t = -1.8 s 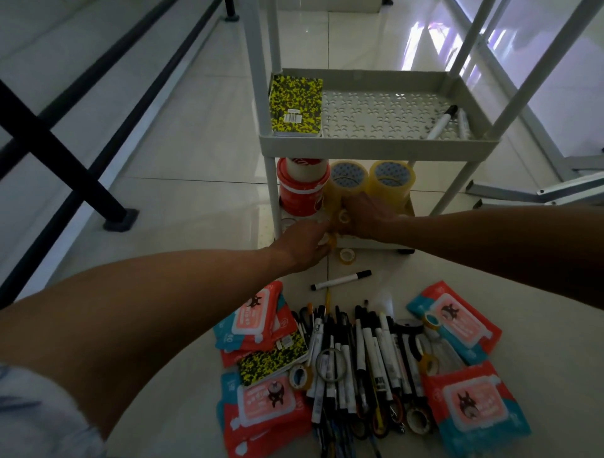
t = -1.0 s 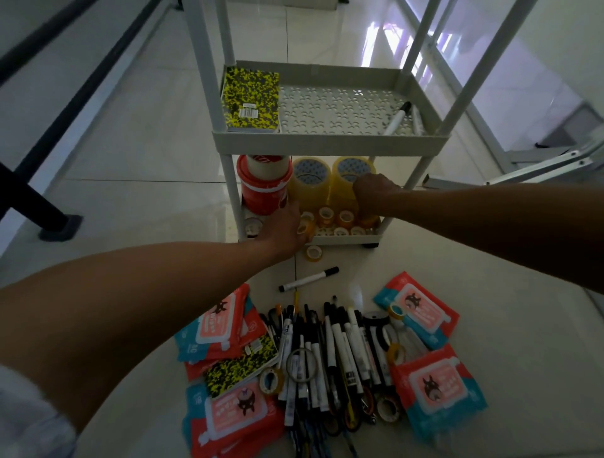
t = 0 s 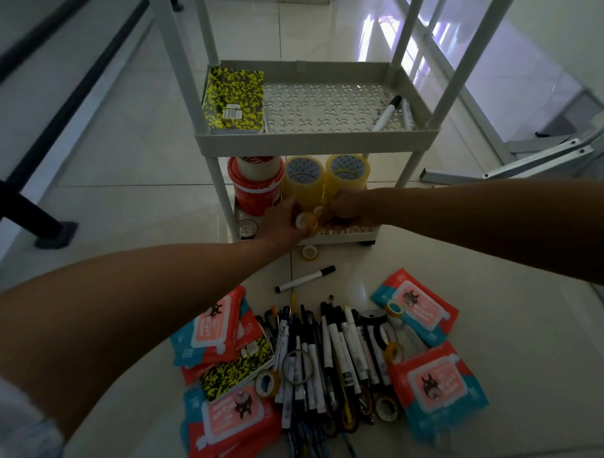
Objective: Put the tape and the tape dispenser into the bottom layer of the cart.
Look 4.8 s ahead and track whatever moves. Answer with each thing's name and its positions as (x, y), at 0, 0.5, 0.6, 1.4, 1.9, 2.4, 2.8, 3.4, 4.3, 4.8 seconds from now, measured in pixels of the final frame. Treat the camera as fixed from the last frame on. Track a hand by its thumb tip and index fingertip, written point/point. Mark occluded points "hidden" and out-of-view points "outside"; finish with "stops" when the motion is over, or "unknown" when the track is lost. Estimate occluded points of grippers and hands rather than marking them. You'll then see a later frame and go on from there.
small orange tape roll: (321, 212) (326, 202) (328, 200) hidden hidden hidden hidden hidden hidden hidden
left hand: (314, 230)/(302, 213) (291, 227)/(283, 204) (300, 232)/(288, 210) (316, 230)/(302, 212) (296, 228)/(293, 220) (303, 239)/(310, 230) (307, 244)/(313, 227) (311, 241)/(315, 241) (306, 262)/(311, 253) (310, 280)/(309, 260)
right hand: (320, 219)/(320, 221) (340, 202)/(347, 197) (345, 201)/(347, 197) (339, 199)/(346, 199) (323, 221)/(332, 216) (327, 218)/(329, 217) (327, 227)/(324, 226) (342, 248)/(338, 247) (393, 319)/(387, 299) (386, 354)/(398, 339)

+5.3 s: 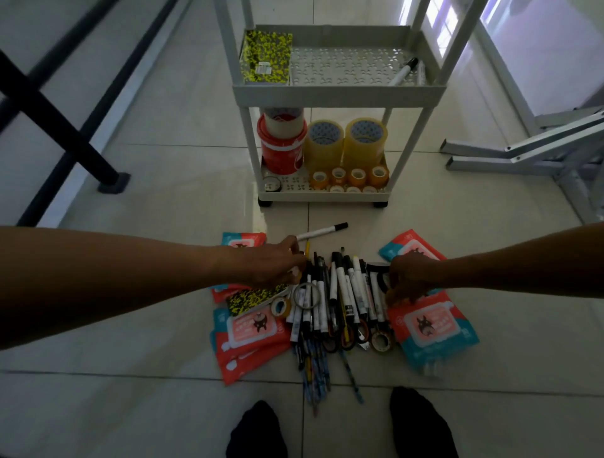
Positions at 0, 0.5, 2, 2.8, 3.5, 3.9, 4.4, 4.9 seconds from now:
small yellow tape roll: hidden hidden (363, 215) (338, 170) (310, 175) (318, 172) (318, 175) hidden
small yellow tape roll with white core: (280, 307) (274, 304) (300, 177) (312, 161) (295, 165) (298, 162) (299, 164) (307, 168)
left hand: (298, 277)/(301, 265) (276, 315)/(289, 285) (306, 179)/(305, 171) (315, 159)/(308, 161) (303, 161)/(296, 157) (301, 159)/(298, 164) (302, 160)/(296, 167) (311, 164)/(307, 171)
right hand: (386, 299)/(397, 289) (391, 294)/(397, 287) (358, 222)/(367, 214) (337, 169)/(351, 164) (299, 172)/(310, 175) (315, 167)/(325, 173) (321, 175)/(326, 189) (329, 165)/(333, 185)

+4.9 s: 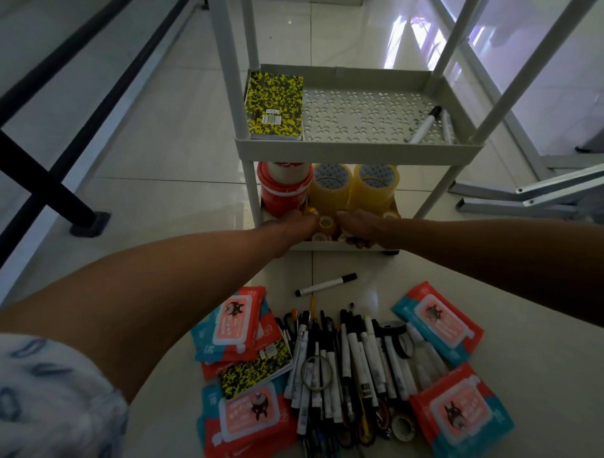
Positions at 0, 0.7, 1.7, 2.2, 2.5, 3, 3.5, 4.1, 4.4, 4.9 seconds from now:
small yellow tape roll with white core: (311, 213) (306, 227) (314, 231) (314, 235) (315, 235) (315, 235) (313, 232) (310, 228) (312, 231) (316, 236)
left hand: (317, 211)/(311, 216) (311, 227)/(305, 220) (322, 242)/(311, 220) (316, 230)/(313, 230) (321, 228)/(316, 227) (322, 224)/(317, 225) (324, 208)/(320, 199) (320, 237)/(313, 221) (328, 238)/(317, 224) (308, 234)/(309, 229)
right hand: (337, 212)/(341, 233) (343, 234)/(346, 223) (348, 232)/(350, 222) (342, 222)/(339, 221) (330, 229)/(330, 229) (320, 232)/(327, 226) (328, 211)/(336, 203) (364, 226)/(375, 214) (364, 225)/(370, 210) (368, 226)/(377, 208)

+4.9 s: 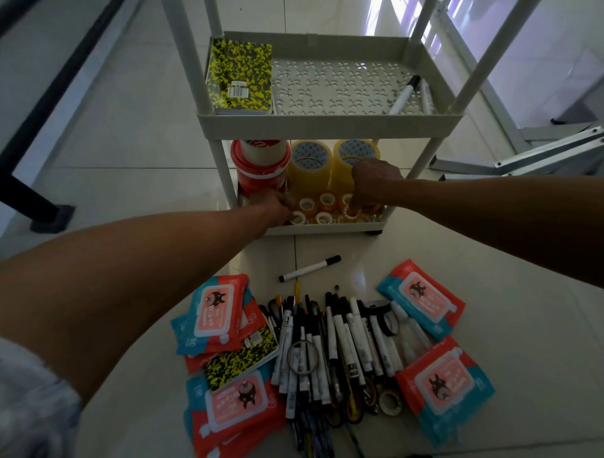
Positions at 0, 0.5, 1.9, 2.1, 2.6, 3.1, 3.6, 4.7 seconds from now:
left hand: (289, 217)/(290, 213) (316, 209)/(298, 203) (322, 214)/(299, 213) (323, 214)/(299, 214) (319, 215)/(299, 212) (325, 214)/(307, 205) (323, 216)/(310, 204) (325, 215)/(312, 198)
right hand: (350, 207)/(358, 187) (351, 209)/(362, 193) (342, 212)/(356, 199) (345, 213)/(354, 203) (342, 210)/(352, 198) (343, 214)/(352, 205) (339, 217)/(349, 205) (339, 204)/(345, 203)

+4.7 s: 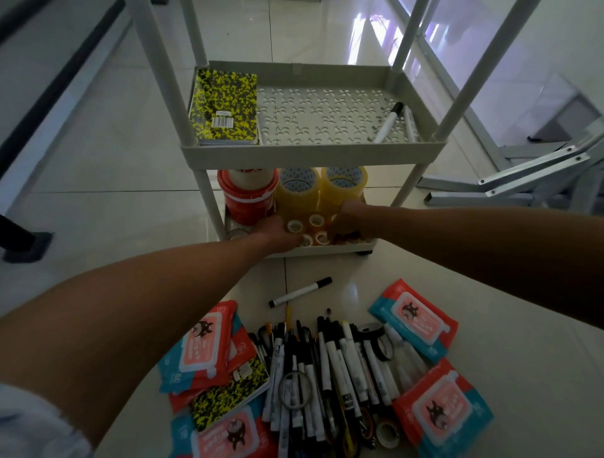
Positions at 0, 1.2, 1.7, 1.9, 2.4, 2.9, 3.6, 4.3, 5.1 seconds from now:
left hand: (315, 238)/(301, 220) (309, 237)/(299, 225) (304, 233)/(295, 232) (310, 236)/(304, 232) (293, 223)/(284, 214) (283, 227)/(280, 224) (280, 240)/(280, 233) (280, 240)/(280, 235) (277, 227)/(280, 230)
right hand: (329, 226)/(334, 224) (333, 237)/(337, 237) (319, 221)/(324, 222) (312, 225)/(314, 225) (315, 237)/(313, 233) (303, 236)/(289, 239) (305, 227)/(306, 235) (308, 241)/(306, 242) (310, 239)/(301, 242)

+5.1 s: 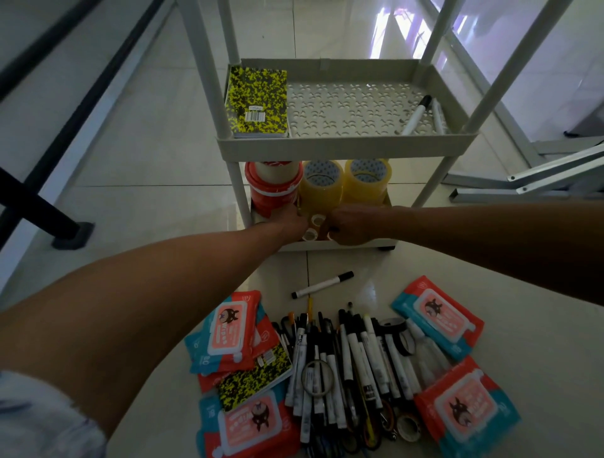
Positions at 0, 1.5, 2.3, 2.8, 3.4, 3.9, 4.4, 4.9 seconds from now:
small pale tape roll: (408, 428) (408, 428) (392, 368) (382, 329) (376, 226) (374, 229) (375, 232) (376, 234)
left hand: (301, 220)/(303, 224) (329, 312)/(334, 304) (326, 384)/(344, 370) (311, 327)/(319, 313) (299, 280)/(306, 268) stops
right hand: (333, 233)/(323, 236) (397, 315)/(388, 304) (415, 430)/(386, 419) (378, 345)/(366, 323) (375, 229)/(368, 213) (379, 239)/(369, 217) (379, 236)/(367, 223) (384, 245)/(365, 228)

